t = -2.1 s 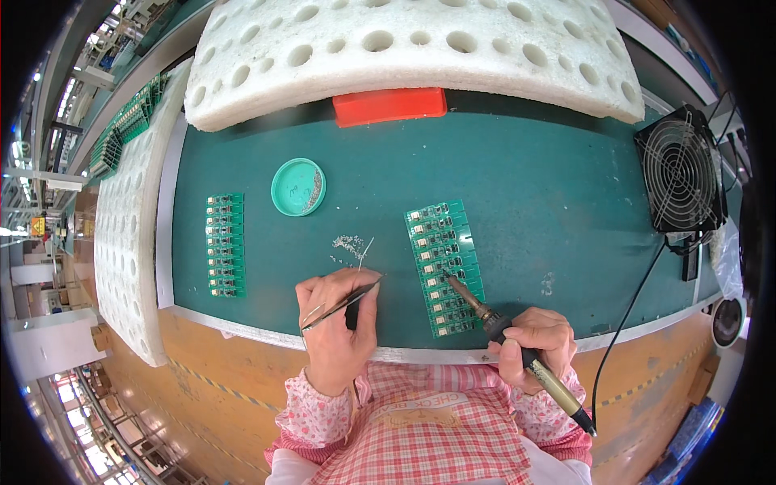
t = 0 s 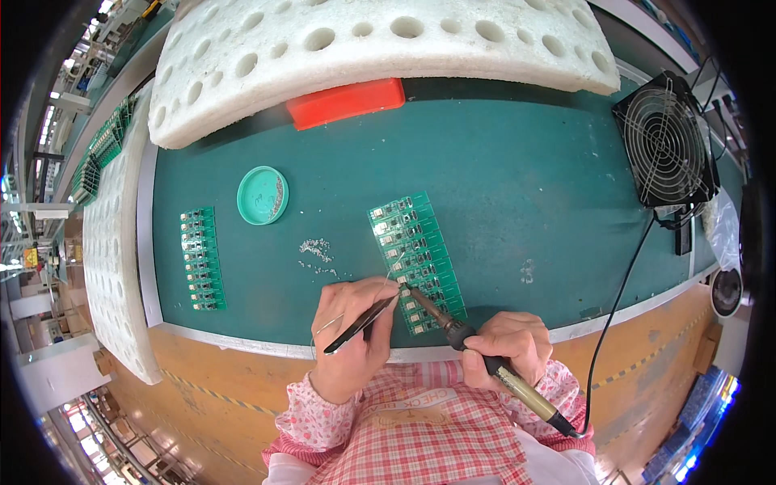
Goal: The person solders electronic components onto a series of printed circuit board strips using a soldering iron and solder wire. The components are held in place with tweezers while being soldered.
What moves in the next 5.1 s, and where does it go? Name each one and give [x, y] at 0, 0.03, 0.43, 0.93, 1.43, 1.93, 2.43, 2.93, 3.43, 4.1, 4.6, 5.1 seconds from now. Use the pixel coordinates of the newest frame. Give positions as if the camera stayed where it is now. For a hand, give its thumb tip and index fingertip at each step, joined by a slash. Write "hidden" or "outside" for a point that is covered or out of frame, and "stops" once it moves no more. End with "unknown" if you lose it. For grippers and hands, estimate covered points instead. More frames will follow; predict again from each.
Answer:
soldering iron: [487, 359] [488, 359] [496, 359] [496, 360] [499, 360] [501, 361] [509, 357] [509, 358] [527, 337] [523, 332] [499, 361] [488, 356]
black tweezers: [361, 324] [362, 323] [346, 325] [340, 307] [362, 306] [370, 306] [368, 307] [370, 305] stops
solder wire: [387, 279] [387, 279] [368, 281] [365, 274] [388, 273] stops
left hand: [388, 300]/[391, 291] [388, 300]/[391, 291] [369, 303]/[373, 293] [369, 299]/[372, 289] [386, 300]/[392, 288] stops
right hand: [453, 346]/[472, 337] [453, 347]/[473, 337] [463, 348]/[485, 340] [462, 348]/[483, 341] [466, 347]/[488, 340] [466, 346]/[489, 339] [474, 341]/[498, 336] [472, 342]/[499, 334] [503, 333]/[526, 319] [492, 330]/[518, 313] [458, 352]/[483, 337] [447, 352]/[468, 334]

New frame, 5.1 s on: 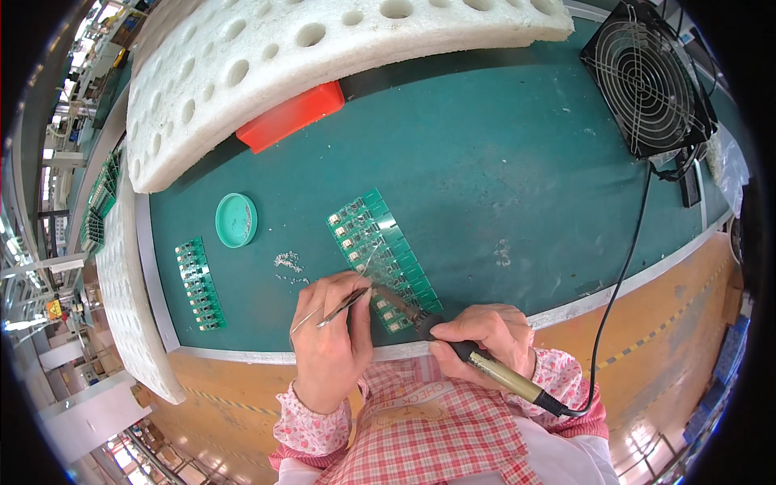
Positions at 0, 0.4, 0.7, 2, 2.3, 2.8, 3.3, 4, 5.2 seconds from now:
soldering iron: [467, 349] [463, 349] [469, 350] [440, 315] [425, 315] [440, 269] [448, 269] [478, 319] [459, 343]
black tweezers: [344, 306] [345, 304] [344, 301] [362, 374] [355, 375] [294, 317] [299, 315] [318, 313] [337, 314]
solder wire: [361, 275] [360, 275] [360, 274] [338, 356] [337, 348] [310, 287] [313, 288] [340, 288] [354, 287]
green circuit board strip: [383, 259] [383, 259] [383, 259] [383, 259] [383, 259] [378, 247] [374, 243] stops
left hand: [359, 297]/[363, 285] [359, 297]/[363, 284] [358, 295]/[360, 283] [367, 336]/[371, 320] [365, 343]/[370, 330] [316, 300]/[315, 289] [320, 297]/[318, 287] [346, 296]/[345, 283] [359, 292]/[355, 279]
right hand: [425, 348]/[439, 329] [425, 345]/[438, 329] [429, 345]/[445, 330] [434, 341]/[404, 326] [430, 341]/[400, 331] [422, 296]/[405, 260] [425, 293]/[410, 255] [452, 328]/[458, 308] [425, 341]/[433, 326]

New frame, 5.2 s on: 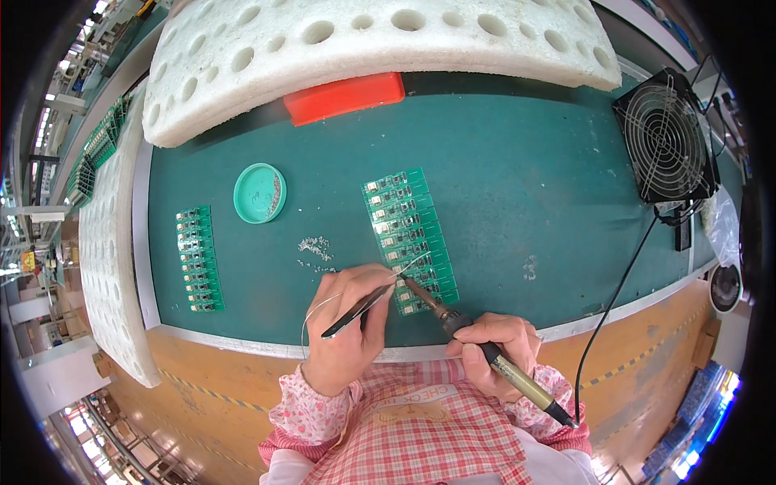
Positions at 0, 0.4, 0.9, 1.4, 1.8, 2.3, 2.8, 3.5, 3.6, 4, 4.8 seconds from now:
soldering iron: [485, 348] [483, 352] [477, 358] [498, 350] [428, 292] [423, 284] [487, 308] [489, 307] [490, 307] [489, 310] [503, 322]
black tweezers: [360, 309] [361, 311] [358, 313] [352, 311] [338, 312] [311, 314] [328, 319] [330, 320] [331, 320] [330, 319] [357, 311]
solder wire: [382, 284] [383, 284] [383, 284] [374, 282] [361, 286] [346, 283] [355, 291] [358, 291] [359, 290] [358, 290] [380, 282]
left hand: [384, 289]/[387, 275] [384, 289]/[389, 274] [383, 291]/[387, 276] [376, 292]/[378, 279] [364, 299]/[367, 282] [347, 297]/[350, 287] [358, 298]/[361, 288] [358, 298]/[363, 288] [357, 298]/[363, 288] [356, 298]/[361, 287] [382, 291]/[389, 276]
right hand: [449, 344]/[463, 330] [447, 345]/[459, 333] [444, 348]/[453, 339] [466, 346]/[478, 340] [430, 324]/[397, 292] [422, 315]/[394, 292] [458, 330]/[453, 311] [458, 331]/[456, 313] [459, 331]/[456, 312] [460, 333]/[458, 313] [467, 334]/[501, 318]

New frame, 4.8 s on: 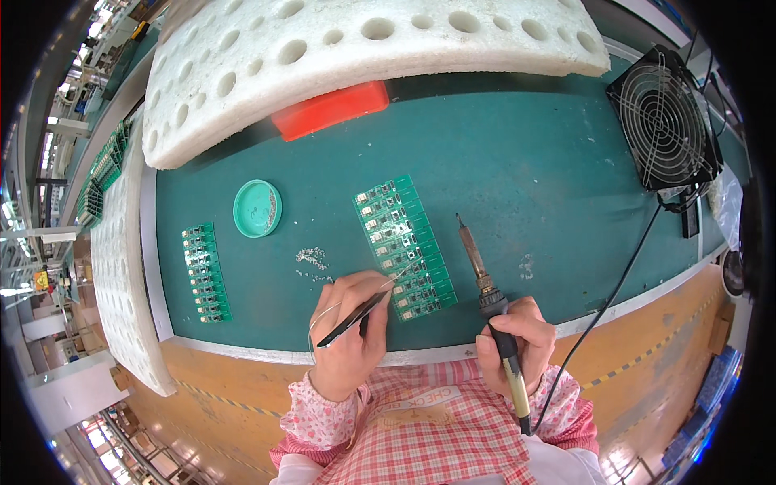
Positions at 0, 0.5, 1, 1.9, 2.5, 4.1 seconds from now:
soldering iron: [500, 323] [511, 335] [507, 337] [493, 346] [487, 348] [497, 343]
right hand: [464, 336]/[496, 319] [486, 346]/[516, 327] [491, 356]/[508, 327] [458, 343]/[479, 325] [456, 347]/[475, 330] [466, 343]/[491, 324]

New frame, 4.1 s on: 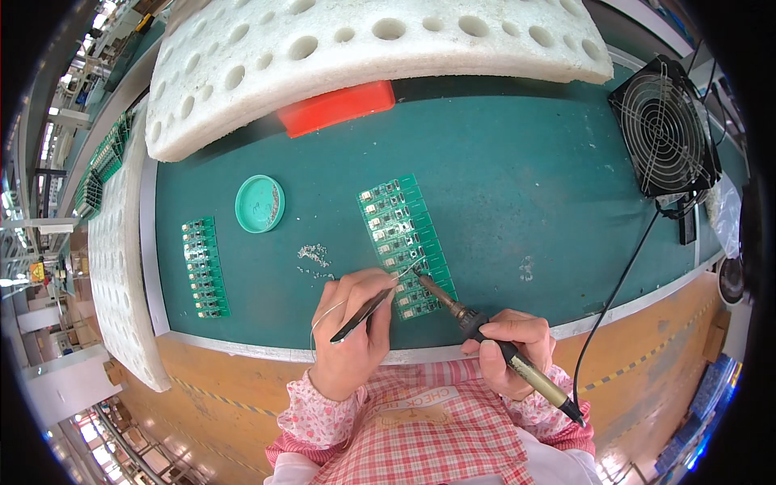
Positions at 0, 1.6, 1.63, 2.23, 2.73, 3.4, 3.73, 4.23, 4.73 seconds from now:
soldering iron: [497, 343] [496, 346] [496, 346] [482, 318] [453, 281] [465, 286] [482, 297] [484, 301] [489, 307]
black tweezers: [363, 314] [361, 313] [361, 313] [324, 324] [305, 313] [309, 310] [326, 311] [353, 310] [353, 312]
solder wire: [383, 285] [386, 281] [386, 281] [363, 279] [325, 283] [329, 284] [349, 285] [374, 283] [374, 284]
green circuit board strip: [406, 245] [406, 245] [406, 245] [406, 245] [399, 234] stops
left hand: [384, 293]/[390, 278] [380, 296]/[388, 279] [379, 296]/[388, 279] [361, 300]/[361, 285] [334, 297]/[330, 283] [335, 294]/[334, 281] [355, 292]/[358, 282] [377, 291]/[380, 279] [377, 290]/[383, 277]
right hand: [466, 343]/[491, 325] [465, 341]/[487, 326] [465, 342]/[487, 326] [454, 334]/[462, 313] [438, 308]/[429, 272] [446, 311]/[440, 278] [455, 313]/[460, 287] [459, 313]/[465, 291] [463, 317]/[473, 297]

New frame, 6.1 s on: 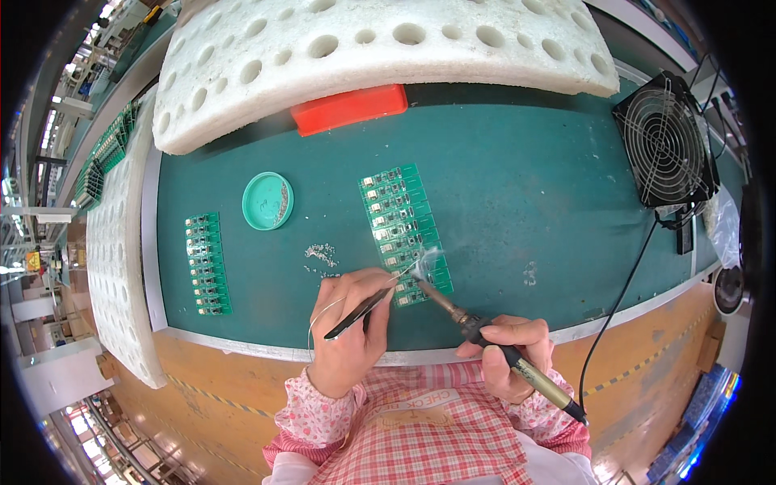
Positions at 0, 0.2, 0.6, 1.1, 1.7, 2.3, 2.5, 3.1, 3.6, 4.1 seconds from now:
black tweezers: [360, 312] [361, 312] [362, 312] [363, 312] [352, 316] [308, 313] [307, 313] [305, 314] [307, 315] [345, 312]
solder wire: [381, 284] [380, 285] [381, 286] [382, 285] [370, 287] [328, 287] [327, 287] [325, 290] [327, 290] [369, 287]
left hand: [385, 291]/[389, 279] [384, 292]/[390, 278] [386, 292]/[390, 278] [386, 291]/[390, 279] [382, 296]/[383, 279] [334, 295]/[336, 283] [336, 298]/[333, 283] [336, 298]/[332, 284] [333, 297]/[336, 286] [374, 293]/[377, 283]
right hand: [470, 351]/[490, 330] [464, 345]/[479, 328] [446, 345]/[463, 326] [454, 345]/[465, 332] [465, 348]/[481, 334] [477, 348]/[492, 334] [484, 350]/[494, 335] [477, 349]/[492, 334] [484, 349]/[496, 334] [473, 348]/[492, 336]

